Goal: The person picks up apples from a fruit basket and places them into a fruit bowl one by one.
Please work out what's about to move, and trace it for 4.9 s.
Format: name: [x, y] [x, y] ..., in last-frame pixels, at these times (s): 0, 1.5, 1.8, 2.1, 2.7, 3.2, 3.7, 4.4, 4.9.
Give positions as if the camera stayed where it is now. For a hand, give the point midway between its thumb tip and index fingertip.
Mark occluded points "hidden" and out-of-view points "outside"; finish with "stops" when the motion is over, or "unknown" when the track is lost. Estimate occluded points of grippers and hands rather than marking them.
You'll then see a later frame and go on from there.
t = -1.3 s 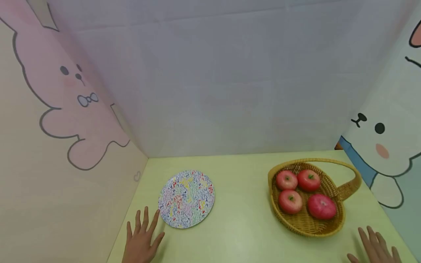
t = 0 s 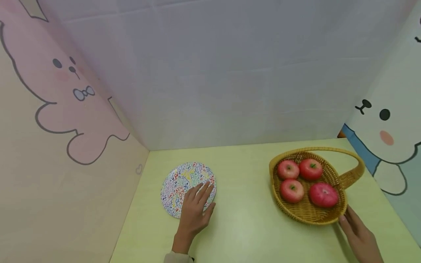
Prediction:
left hand: [213, 194] [255, 190] [265, 189] [276, 190] [295, 190] [295, 183] [294, 186] stops

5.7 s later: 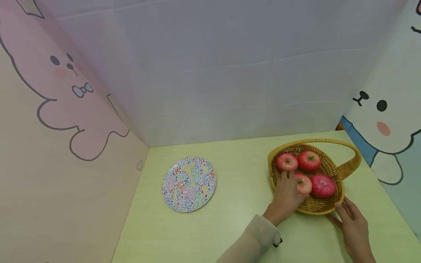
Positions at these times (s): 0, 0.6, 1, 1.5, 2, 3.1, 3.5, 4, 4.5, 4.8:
light red apple: [302, 185] [295, 190] [272, 196] [251, 190] [236, 184] [205, 172] [192, 170] [185, 169] [180, 169] [178, 170]
left hand: [301, 183] [297, 189] [275, 196] [253, 190] [238, 183] [205, 170] [192, 168] [183, 167] [177, 167] [175, 168]

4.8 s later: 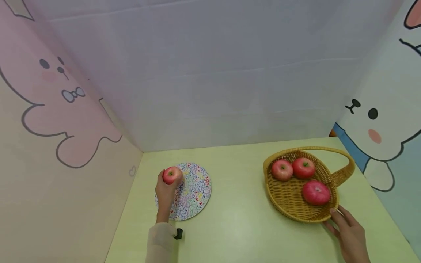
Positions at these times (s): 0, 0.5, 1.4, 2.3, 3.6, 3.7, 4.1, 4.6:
left hand: [170, 174] [169, 175] [168, 175] [168, 174] [168, 171] [171, 172] [185, 173] [203, 175]

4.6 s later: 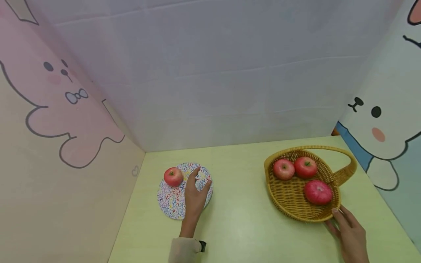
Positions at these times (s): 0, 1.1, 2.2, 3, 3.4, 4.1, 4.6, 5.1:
left hand: [204, 175] [232, 179] [260, 185] [280, 188] [292, 188] [302, 185] [309, 185] [316, 187]

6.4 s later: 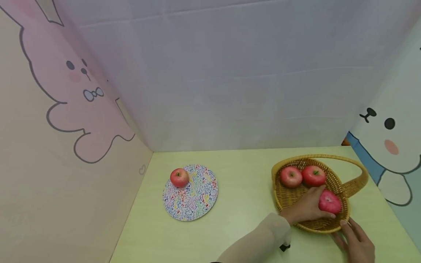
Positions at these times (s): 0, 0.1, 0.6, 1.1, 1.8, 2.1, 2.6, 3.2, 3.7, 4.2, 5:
large deep pink apple: [328, 202] [329, 203] [328, 202] [330, 201] [327, 200] [323, 202] [310, 205] [288, 202] [268, 194] [253, 187] [230, 179]
left hand: [330, 200] [330, 200] [331, 202] [332, 201] [329, 199] [325, 201] [314, 205] [292, 202] [272, 192] [255, 184] [232, 177]

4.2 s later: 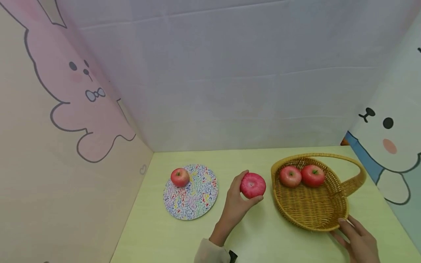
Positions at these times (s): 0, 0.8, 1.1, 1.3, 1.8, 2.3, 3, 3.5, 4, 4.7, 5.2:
large deep pink apple: [253, 186] [230, 178] [226, 176] [223, 176] [214, 174] [205, 173] stops
left hand: [255, 183] [232, 176] [227, 175] [224, 174] [214, 172] [204, 170] [203, 173] [202, 173] [200, 171] stops

